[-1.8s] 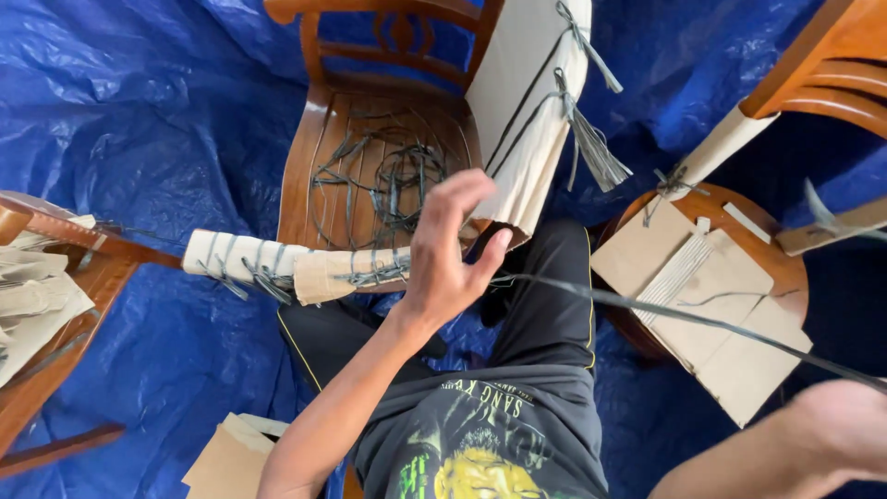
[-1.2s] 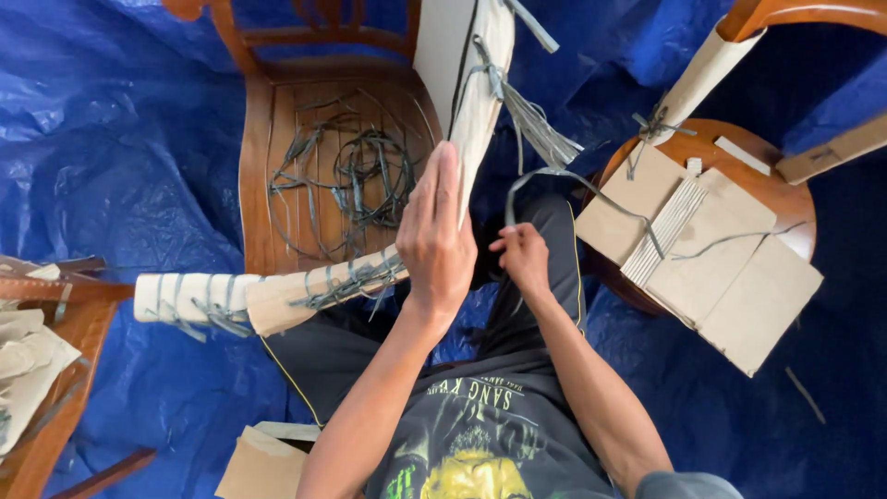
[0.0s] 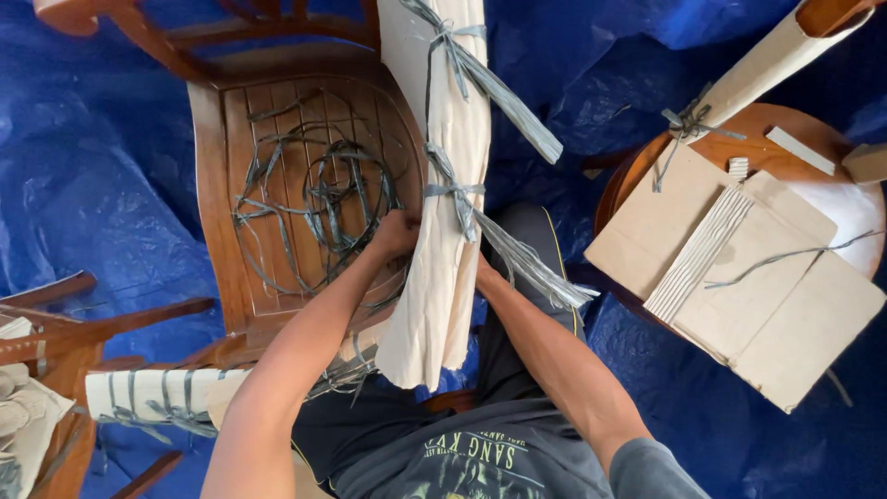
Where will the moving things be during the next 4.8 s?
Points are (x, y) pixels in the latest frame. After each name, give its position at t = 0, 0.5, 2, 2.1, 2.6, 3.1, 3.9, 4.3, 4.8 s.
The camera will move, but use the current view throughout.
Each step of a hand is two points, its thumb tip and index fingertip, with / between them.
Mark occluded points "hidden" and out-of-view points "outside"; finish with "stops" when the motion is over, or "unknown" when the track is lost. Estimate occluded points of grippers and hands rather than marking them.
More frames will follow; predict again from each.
grey raffia string: hidden (402, 200) (427, 100) (394, 41) (409, 117) (380, 98) (428, 61) (422, 74) (423, 109)
left hand: (422, 228)/(419, 225) (394, 188)/(396, 192) (365, 92)/(381, 85) (368, 83)/(382, 89) (379, 122)/(375, 120) (311, 75)/(348, 93) (423, 12)/(405, 55) (415, 115)/(371, 85) (300, 92)/(330, 100)
right hand: (444, 241)/(445, 223) (458, 243)/(460, 230) (487, 180)/(468, 173) (495, 145)/(482, 141) (452, 112)/(419, 102) (399, 71)/(415, 80) (405, 122)/(401, 116) (410, 90)/(417, 111) (419, 95)/(424, 110)

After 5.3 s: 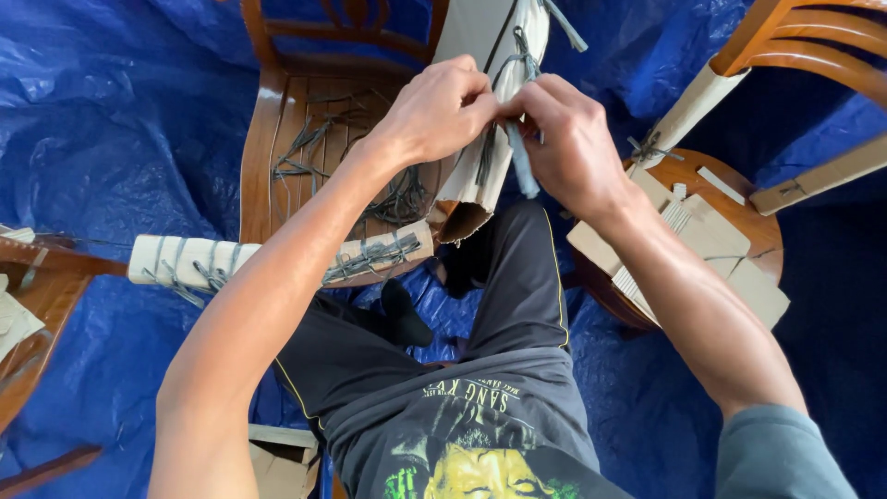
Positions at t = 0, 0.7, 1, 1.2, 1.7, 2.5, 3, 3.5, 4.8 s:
grey raffia string: (504, 122) (523, 121) (504, 100) (508, 115) (489, 142) (494, 139) (490, 136) (498, 103) (512, 136)
left hand: (491, 103)/(477, 114) (507, 84)/(517, 113) (478, 71)/(495, 86) (452, 56)/(476, 85) (443, 71)/(461, 103) (455, 70)/(470, 105) (448, 76)/(463, 106) (498, 141)/(498, 138) (503, 137)/(502, 121)
right hand: (511, 127)/(507, 111) (509, 112)/(520, 103) (513, 110)/(530, 108) (529, 127)/(539, 132) (522, 179)/(525, 165) (540, 153)/(531, 153) (536, 137)/(527, 139) (508, 113)/(509, 117) (521, 134)/(513, 122)

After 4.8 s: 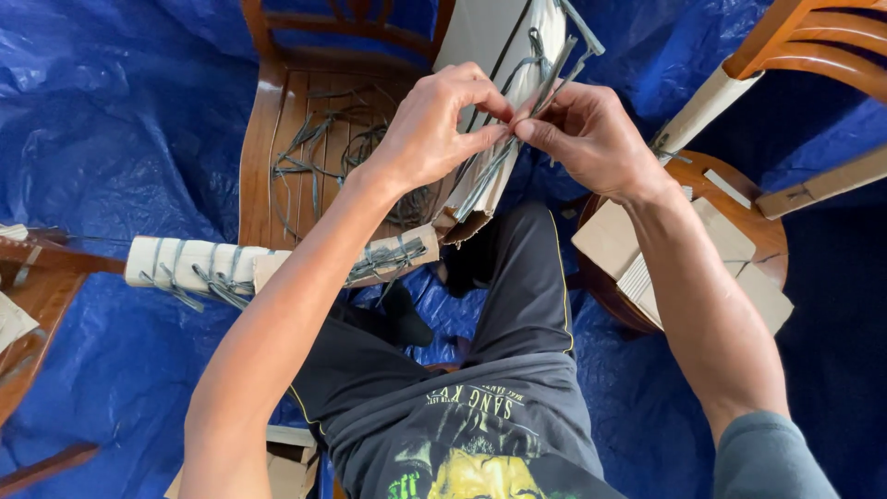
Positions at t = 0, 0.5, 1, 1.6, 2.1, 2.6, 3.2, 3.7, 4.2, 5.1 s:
grey raffia string: (513, 130) (508, 121) (507, 113) (501, 118) (506, 128) (507, 128) (508, 132) (521, 159) stops
left hand: (504, 131)/(503, 115) (501, 130)/(492, 116) (495, 116)/(514, 94) (495, 117)/(487, 105) (492, 101)/(478, 93) (490, 105)/(488, 97) (488, 96)/(480, 92) (465, 110)/(461, 102) (362, 154)/(360, 147) (406, 207)/(399, 198)
right hand: (523, 128)/(514, 116) (513, 129)/(520, 109) (515, 117)/(519, 110) (515, 121)/(529, 116) (531, 145)/(542, 149) (534, 160)/(542, 153) (544, 180)/(550, 186) (543, 219)/(549, 224) (552, 241)/(555, 228) (570, 285)/(564, 266)

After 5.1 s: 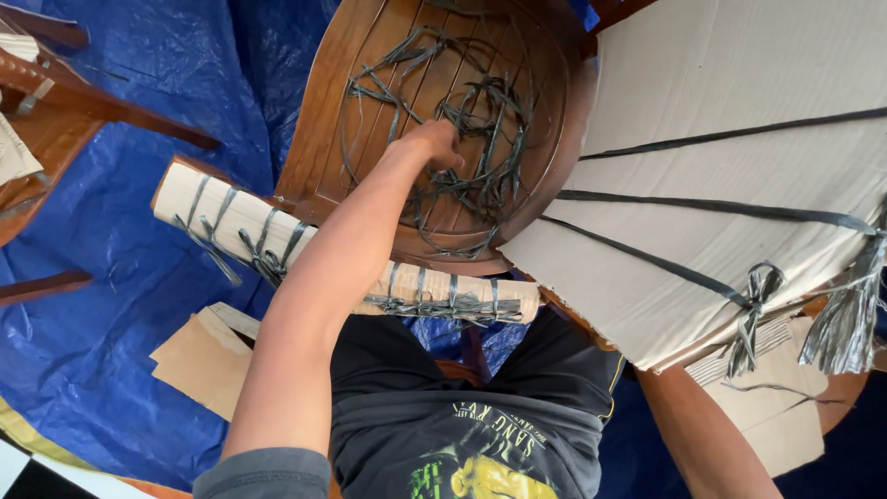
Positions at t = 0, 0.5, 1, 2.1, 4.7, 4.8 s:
grey raffia string: (464, 132) (481, 111) (462, 51) (517, 40) (533, 149) (534, 154)
left hand: (459, 165)/(454, 149) (474, 102)/(475, 99) (457, 1)/(469, 2) (483, 17)/(514, 11) (527, 163)/(540, 136) (527, 163)/(533, 149)
right hand: (597, 303)/(598, 281) (600, 332)/(602, 310) (599, 353)/(601, 330) (537, 343)/(538, 344) (877, 270)/(864, 264) (828, 222)/(814, 216)

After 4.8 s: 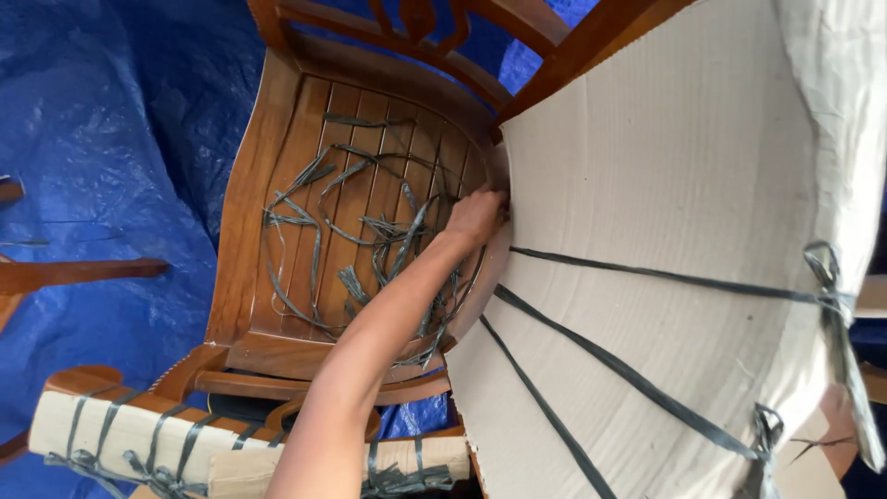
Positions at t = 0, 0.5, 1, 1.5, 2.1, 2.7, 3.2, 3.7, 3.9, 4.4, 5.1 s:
grey raffia string: (504, 211) (493, 189) (494, 150) outside (591, 60) (760, 55) (751, 62) (668, 91) (673, 86) (666, 86) (704, 72)
left hand: (500, 216)/(504, 200) (478, 177)/(459, 166) (480, 148)/(462, 124) (515, 112)/(483, 86) (635, 25)/outside (788, 62)/outside (820, 53)/(822, 37) (654, 61)/(659, 48) (652, 99)/(635, 86) (666, 36)/(606, 84) (703, 12)/(673, 47)
right hand: (807, 262)/(792, 257) (685, 190)/(668, 178) (705, 184)/(687, 170) (742, 155)/(711, 159) (788, 81)/(750, 93) (727, 76)/(712, 86) (666, 98)/(653, 100) (719, 75)/(693, 96) (708, 85)/(695, 107) (698, 102)/(717, 93) (731, 91)/(745, 85)

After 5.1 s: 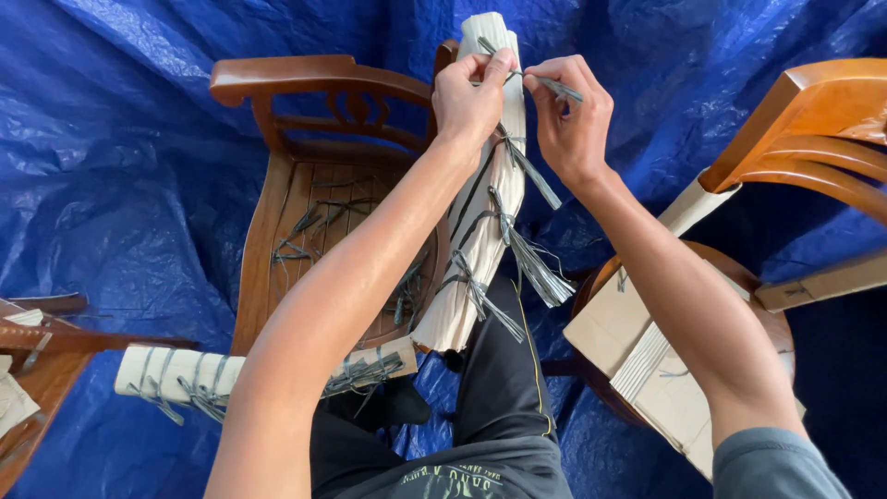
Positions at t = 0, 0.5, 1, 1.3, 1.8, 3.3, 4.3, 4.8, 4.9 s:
grey raffia string: (517, 75) (514, 86) (518, 93) (515, 107) (523, 84) (554, 89) (556, 112) hidden hidden
left hand: (507, 49)/(508, 70) (482, 57)/(489, 80) (477, 69)/(490, 85) (485, 91)/(493, 111) (539, 63)/(522, 70) (551, 82)/(542, 64) (599, 53)/(587, 41) (630, 40)/(603, 17) (604, 52)/(585, 25)
right hand: (525, 77)/(528, 73) (549, 99)/(539, 105) (559, 91)/(542, 96) (558, 85)/(540, 98) (516, 91)/(516, 103) (565, 96)/(567, 91) unknown

